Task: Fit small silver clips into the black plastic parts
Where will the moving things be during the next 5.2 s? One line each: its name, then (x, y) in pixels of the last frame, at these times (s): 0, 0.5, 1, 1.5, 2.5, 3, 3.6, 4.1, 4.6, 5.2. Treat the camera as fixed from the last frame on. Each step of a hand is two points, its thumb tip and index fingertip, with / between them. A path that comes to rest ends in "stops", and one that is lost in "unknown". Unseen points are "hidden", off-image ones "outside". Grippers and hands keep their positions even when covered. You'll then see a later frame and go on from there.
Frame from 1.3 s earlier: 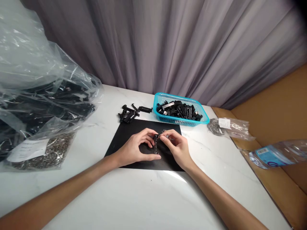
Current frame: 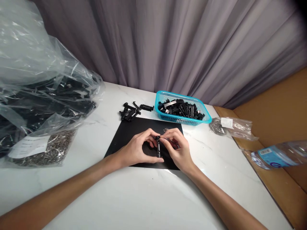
right hand: (162, 139)/(162, 141) (163, 140)/(162, 142) (162, 140)/(160, 140) (162, 142)/(160, 143) (163, 137)/(161, 138) (159, 139)/(162, 140) (156, 141)/(163, 143) (164, 142)/(160, 145) (178, 134)/(166, 136) (167, 134)/(164, 139)

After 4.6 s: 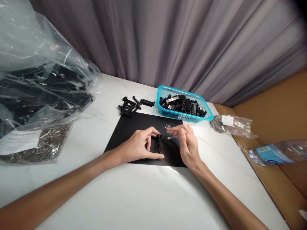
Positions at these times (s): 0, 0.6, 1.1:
thin silver metal tool: (172, 137) (165, 135) (164, 136)
right hand: (181, 130)/(168, 132) (169, 130)/(166, 135) (168, 131)/(164, 136)

